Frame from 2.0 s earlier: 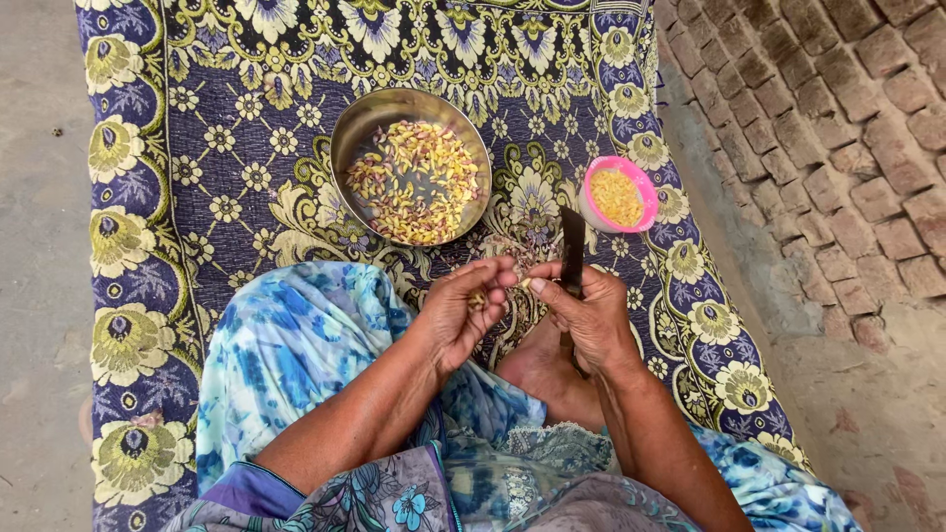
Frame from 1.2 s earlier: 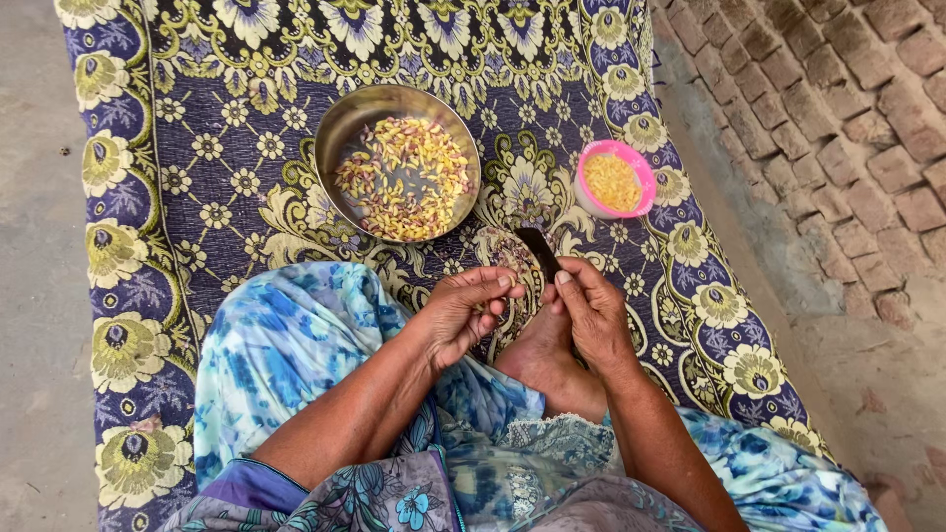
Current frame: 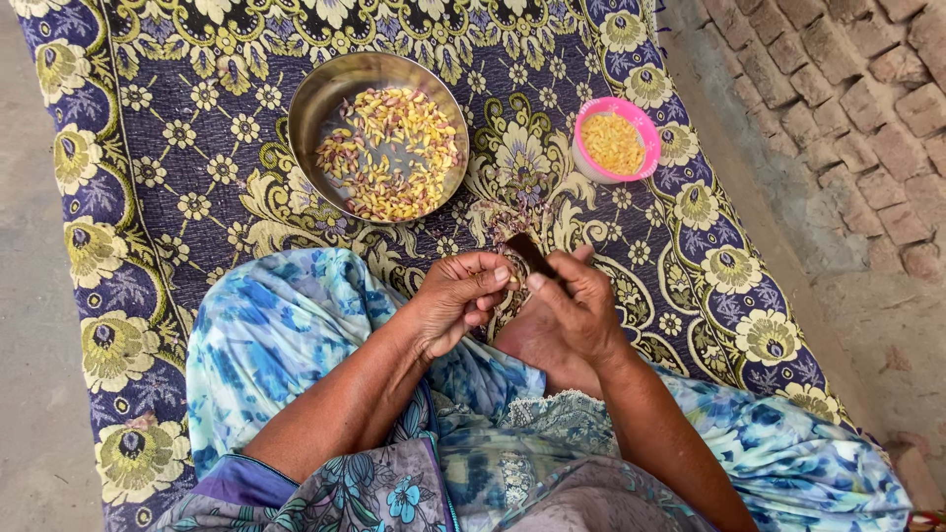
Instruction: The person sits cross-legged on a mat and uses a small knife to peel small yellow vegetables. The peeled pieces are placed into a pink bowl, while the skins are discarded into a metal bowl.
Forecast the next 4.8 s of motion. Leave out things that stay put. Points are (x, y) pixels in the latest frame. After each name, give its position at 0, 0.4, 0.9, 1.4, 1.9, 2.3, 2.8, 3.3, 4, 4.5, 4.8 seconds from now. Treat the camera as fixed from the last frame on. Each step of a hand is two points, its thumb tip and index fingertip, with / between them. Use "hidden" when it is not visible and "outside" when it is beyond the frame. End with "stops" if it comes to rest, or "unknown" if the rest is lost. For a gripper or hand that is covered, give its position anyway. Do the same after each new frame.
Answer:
small dark knife: (534, 259) (541, 226) (525, 242) (650, 119) (497, 239) (535, 213) (490, 239) (516, 215) (467, 241) (529, 210) (535, 214)
handful of yellow cloves: hidden hidden hidden (478, 266) (474, 264) (464, 257) (456, 256) (457, 250) (465, 262) (469, 262) hidden
small yellow clove: (511, 275) (501, 259) (502, 254) hidden hidden hidden hidden hidden hidden hidden hidden
left hand: (503, 273)/(509, 272) (492, 260)/(498, 255) (490, 252)/(494, 250) (451, 212)/(514, 210) (435, 210)/(503, 202) (422, 203)/(496, 191) (408, 194)/(489, 179) (409, 195)/(486, 179) (399, 198)/(501, 194) (473, 224)/(500, 218) (495, 237)/(507, 233)
right hand: (534, 277)/(532, 285) (551, 243)/(545, 244) (509, 262)/(510, 246) (616, 149)/(629, 132) (508, 256)/(502, 230) (532, 242)/(533, 229) (498, 256)/(495, 231) (504, 245)/(505, 236) (494, 257)/(478, 227) (513, 238)/(513, 219) (517, 234)/(516, 222)

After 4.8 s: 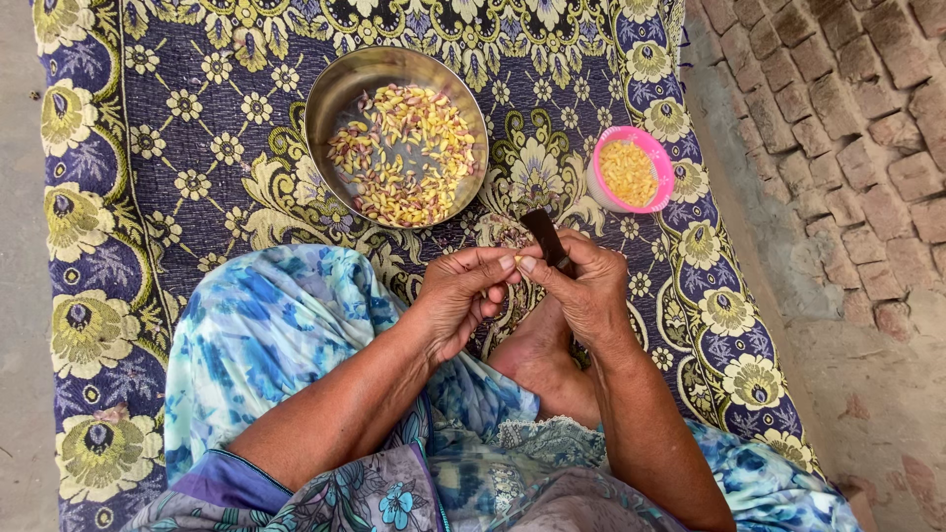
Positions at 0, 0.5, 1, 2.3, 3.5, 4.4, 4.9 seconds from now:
small dark knife: (550, 244) (536, 255) (541, 251) hidden (526, 262) (516, 267) (556, 252)
left hand: (505, 261)/(517, 257) (514, 270)/(523, 267) (512, 266)/(522, 267) (468, 239)/(523, 252) (508, 271)/(512, 272) (506, 274)/(510, 280) (505, 270)/(514, 287)
right hand: (529, 261)/(530, 249) (527, 279)/(534, 276) (541, 278)/(530, 278) (632, 200)/(641, 191) (535, 281)/(535, 258) (517, 282)/(529, 285) (543, 274)/(546, 263)

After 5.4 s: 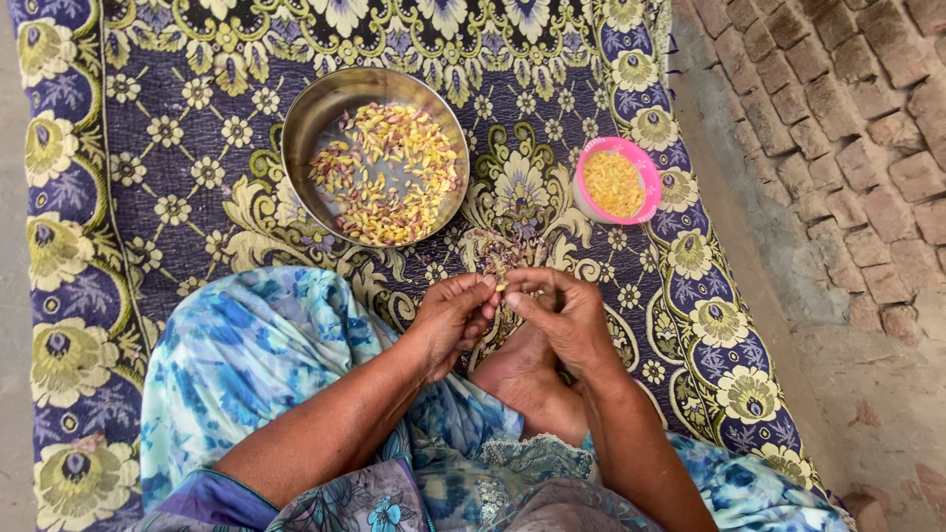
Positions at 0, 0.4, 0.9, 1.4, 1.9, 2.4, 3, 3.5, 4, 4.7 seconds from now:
small dark knife: (548, 299) (536, 282) (519, 260) (501, 273) (484, 292) (518, 284) (513, 277) (505, 287) (545, 274) (546, 284)
small yellow clove: hidden hidden hidden hidden hidden (514, 302) (501, 289) (505, 301) (505, 289) (488, 283)
left hand: (489, 280)/(490, 304) (459, 262)/(496, 278) (416, 239)/(503, 245) (434, 244)/(503, 251) (454, 268)/(505, 270) (506, 307)/(508, 303) (489, 284)/(495, 290) (498, 297)/(507, 297) (492, 289)/(503, 289) (477, 284)/(485, 275)
right hand: (510, 301)/(510, 277) (606, 221)/(602, 230) (512, 286)/(506, 265) (495, 302)/(490, 279) (493, 315)/(490, 295) (519, 310)/(526, 299) (535, 295)/(519, 292) (506, 308)/(522, 306) (536, 292)/(547, 278) (519, 297)/(524, 279)

